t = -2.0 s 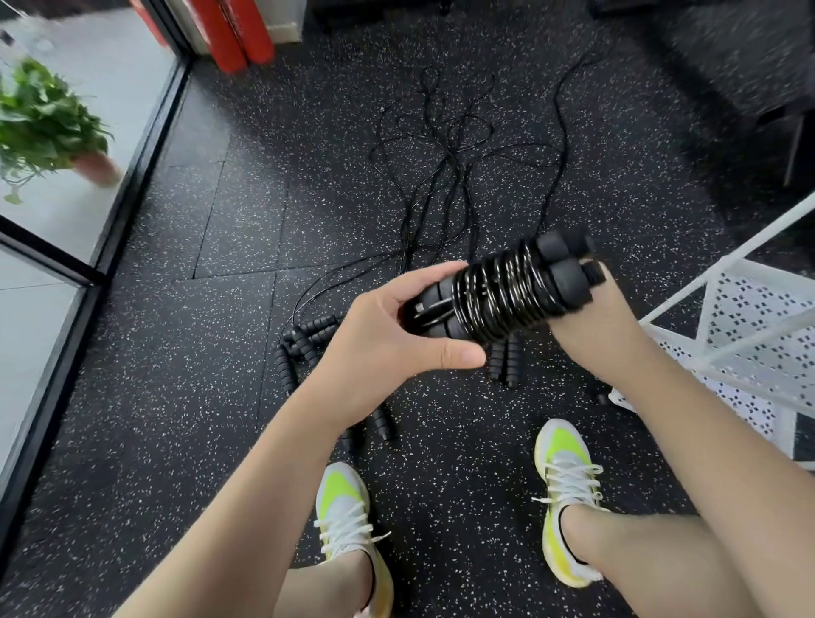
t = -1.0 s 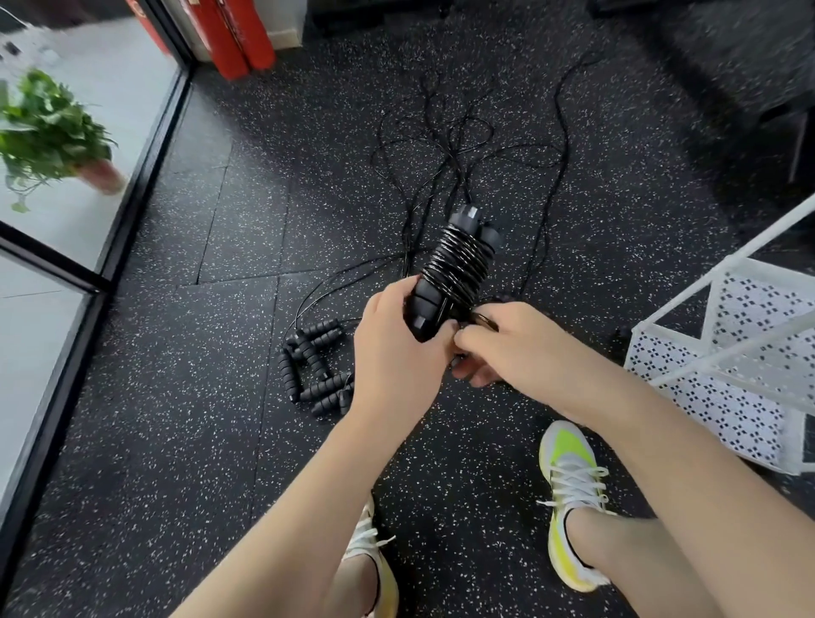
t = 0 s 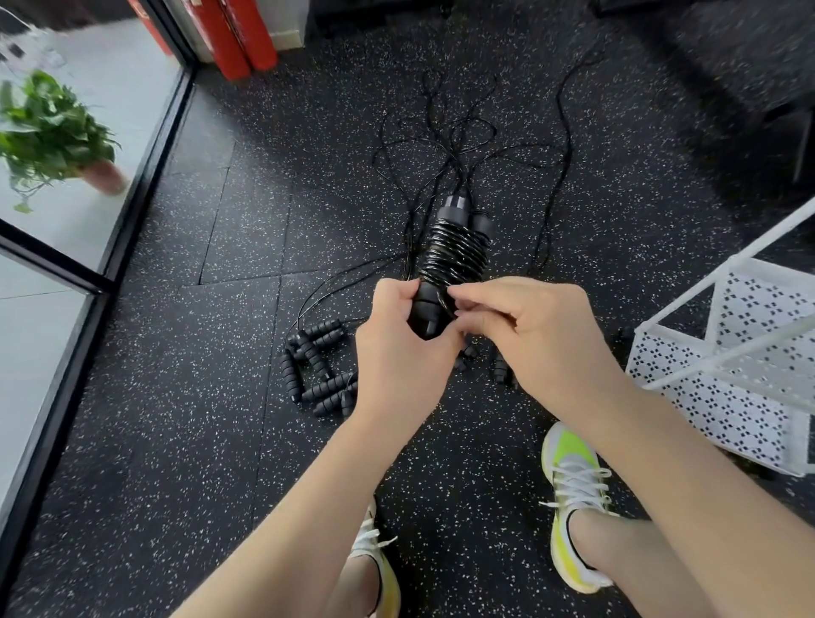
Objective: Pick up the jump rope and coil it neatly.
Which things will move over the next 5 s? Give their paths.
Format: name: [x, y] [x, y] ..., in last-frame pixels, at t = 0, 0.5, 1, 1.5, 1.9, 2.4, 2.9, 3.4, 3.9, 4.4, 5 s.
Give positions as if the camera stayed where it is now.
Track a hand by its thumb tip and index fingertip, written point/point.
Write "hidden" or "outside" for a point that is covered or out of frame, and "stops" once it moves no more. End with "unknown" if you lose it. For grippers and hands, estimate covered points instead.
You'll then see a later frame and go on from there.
black jump rope with foam handles: [450, 265] [441, 266] [463, 276] [467, 277] [470, 286] [474, 291] [476, 282] [466, 289] [472, 295] [478, 291] [475, 301]
left hand: [464, 323]/[434, 299] [452, 319]/[423, 299] [478, 332]/[445, 308] [480, 331]/[447, 305] [472, 335]/[447, 311] [474, 328]/[459, 308] [468, 314]/[451, 300] [453, 320]/[440, 308] [469, 324]/[452, 315] [449, 304]/[455, 308] [462, 321]/[474, 300]
right hand: [466, 317]/[455, 287] [460, 316]/[444, 289] [469, 304]/[469, 307] [474, 311]/[472, 302] [473, 315]/[484, 310] [482, 308]/[488, 300] [473, 310]/[483, 297] [482, 310]/[464, 302] [483, 306]/[475, 307] [499, 294]/[507, 291] [499, 268]/[502, 272]

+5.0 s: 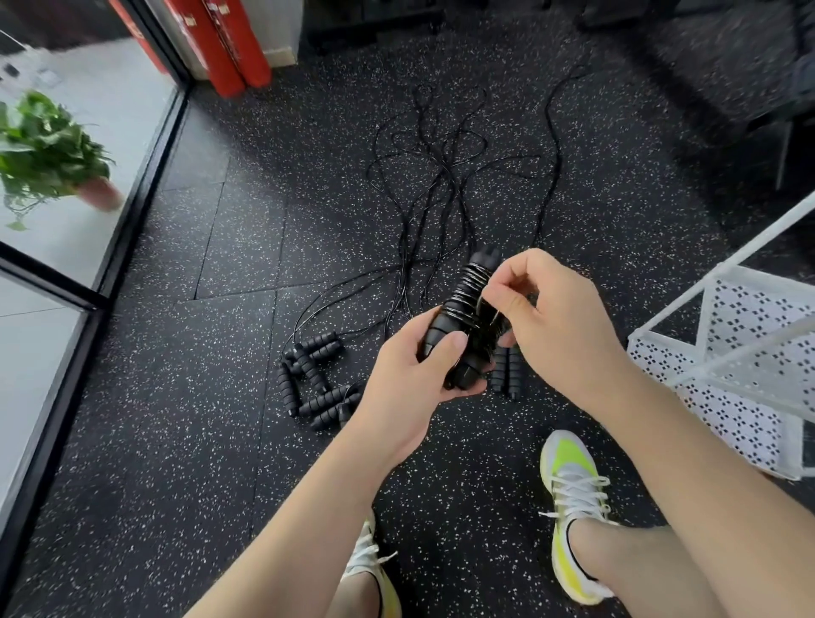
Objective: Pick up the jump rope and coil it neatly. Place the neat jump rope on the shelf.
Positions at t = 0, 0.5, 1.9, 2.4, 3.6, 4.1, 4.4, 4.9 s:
black jump rope with foam handles: [469, 316] [490, 316] outside outside hidden hidden hidden hidden
left hand: [456, 336]/[468, 315] [478, 337]/[471, 314] outside outside [472, 439]/[479, 413] [466, 397]/[466, 381] [453, 388]/[452, 380] [442, 363]/[434, 366]
right hand: [491, 284]/[494, 289] [505, 297]/[539, 282] outside outside [537, 457]/[552, 478] [504, 410]/[510, 420] [478, 378]/[481, 373] [452, 367]/[460, 365]

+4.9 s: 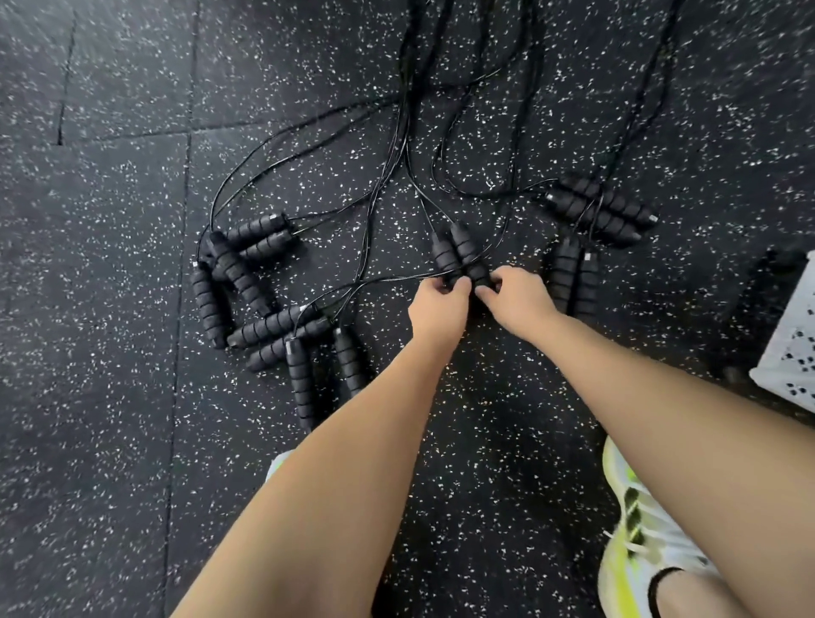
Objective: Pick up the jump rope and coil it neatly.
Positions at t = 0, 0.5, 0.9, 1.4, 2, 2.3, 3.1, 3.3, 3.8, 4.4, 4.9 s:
black jump rope with foam handles: [461, 259] [483, 306] [493, 322] [513, 391] [488, 403] [553, 419] outside hidden hidden hidden hidden
left hand: [464, 280]/[448, 281] [517, 318]/[489, 329] [517, 341]/[488, 362] [523, 465]/[472, 403] [452, 437]/[470, 363] [490, 418]/[567, 323] outside unknown
right hand: [479, 286]/[491, 281] [513, 349]/[500, 355] [536, 313]/[531, 326] [520, 285]/[520, 306] [559, 250]/[544, 268] [595, 326]/[567, 354] [719, 443]/[582, 429] outside unknown

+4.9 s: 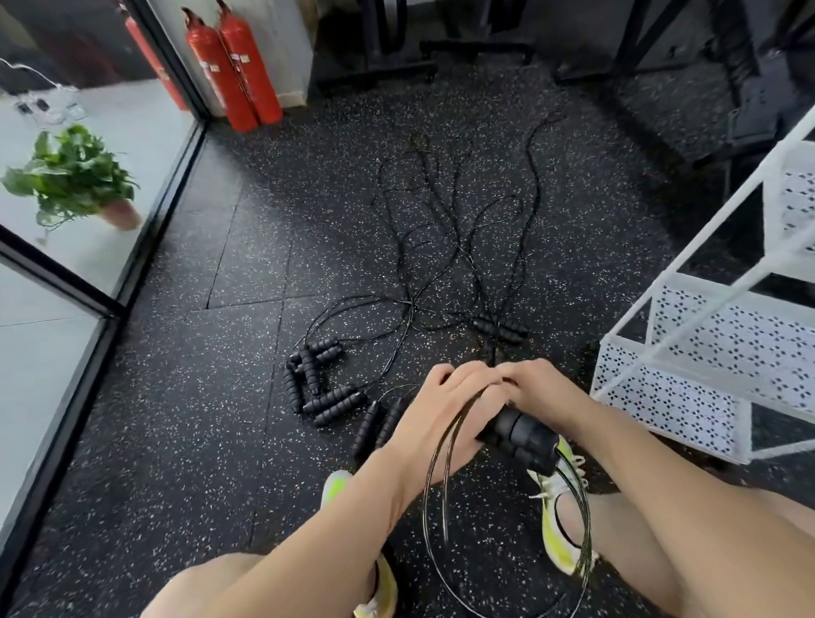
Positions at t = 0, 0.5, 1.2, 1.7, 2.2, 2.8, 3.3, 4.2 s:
black jump rope with foam handles: [507, 431] [501, 417] [501, 406] [510, 412] [464, 386] [438, 348] [456, 355] [449, 340]
left hand: [477, 430]/[505, 398] [474, 417]/[505, 374] [467, 412]/[490, 375] [479, 402]/[501, 369] [441, 394]/[454, 359] [434, 368]/[427, 314] [456, 369]/[451, 319] [469, 369]/[464, 349]
right hand: [497, 392]/[484, 393] [485, 379]/[478, 382] [484, 362]/[469, 369] [490, 369]/[487, 376] [505, 328]/[503, 332] [505, 311]/[498, 301] [473, 312]/[478, 338] [493, 276]/[473, 284]

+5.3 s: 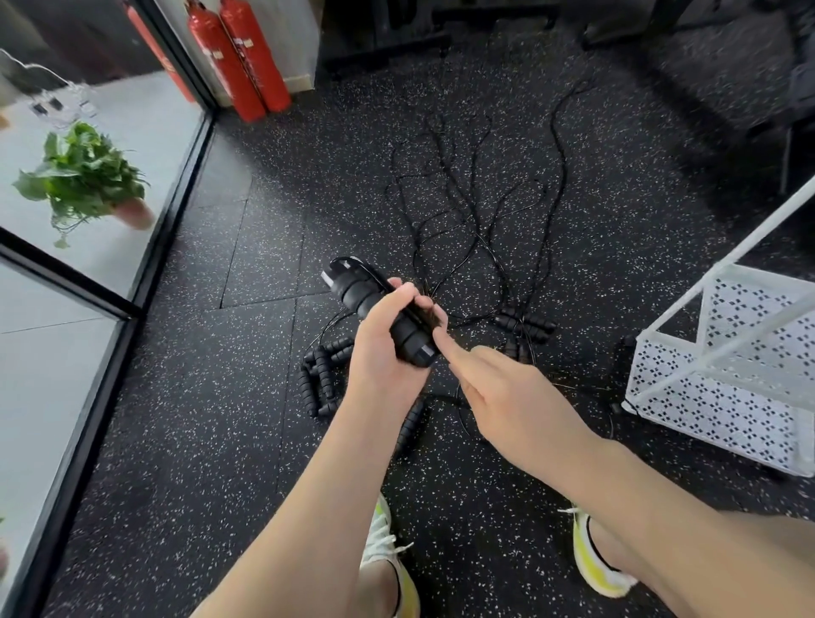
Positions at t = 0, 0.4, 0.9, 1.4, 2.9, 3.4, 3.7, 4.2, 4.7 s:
black jump rope with foam handles: [382, 312] [386, 307] [386, 312] [394, 312] [471, 337] [481, 336] [462, 328] [439, 344] [473, 383]
left hand: [421, 292]/[411, 283] [423, 280]/[411, 283] [423, 299]/[409, 282] [433, 301]/[419, 284] [437, 354]/[446, 322] [451, 357]/[457, 328] [451, 340]/[439, 327] [415, 355]/[418, 334] [438, 391]/[464, 357]
right hand: [463, 376]/[439, 324] [472, 360]/[449, 329] [461, 368]/[443, 361] [462, 376]/[459, 381] [498, 317]/[496, 318] [518, 317]/[505, 296] [505, 319]/[500, 340] [467, 371]/[472, 373] [502, 361]/[500, 348]

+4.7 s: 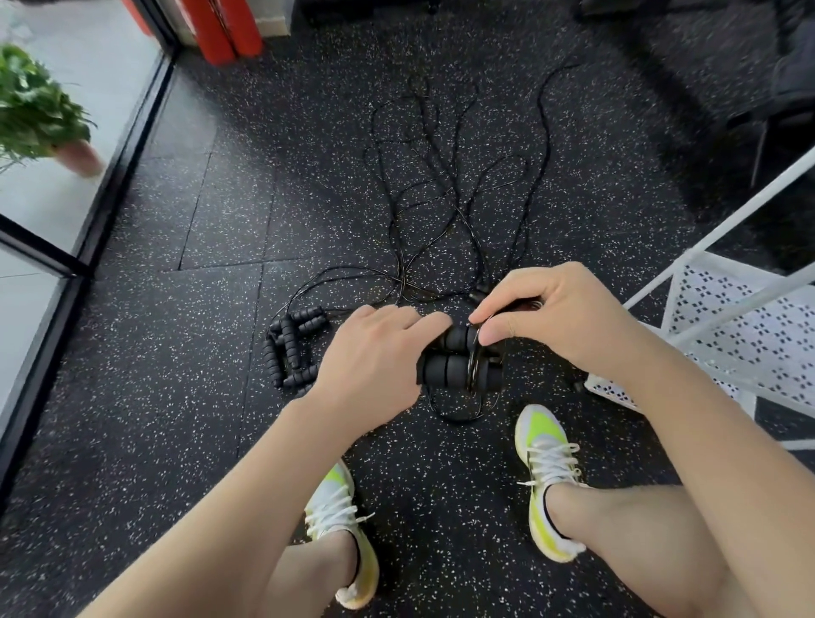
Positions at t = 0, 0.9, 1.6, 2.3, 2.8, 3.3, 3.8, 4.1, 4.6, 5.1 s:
black jump rope with foam handles: [443, 357] [416, 286] [444, 332] [450, 314] [416, 299] [434, 328] [479, 350] [481, 336] [442, 292] [446, 316]
left hand: [407, 365]/[436, 330] [392, 307]/[396, 278] [415, 335]/[441, 297] [414, 330]/[439, 283] [388, 314]/[392, 286] [415, 335]/[424, 303] [438, 350]/[467, 316] [448, 330]/[468, 298] [412, 309]/[412, 279] [423, 322]/[430, 287]
right hand: [476, 335]/[475, 321] [444, 313]/[441, 347] [468, 325]/[479, 306] [479, 303]/[459, 288] [435, 345]/[435, 370] [450, 334]/[441, 335] [492, 311]/[493, 304] [499, 291]/[483, 294] [441, 331]/[440, 360] [461, 321]/[455, 310]

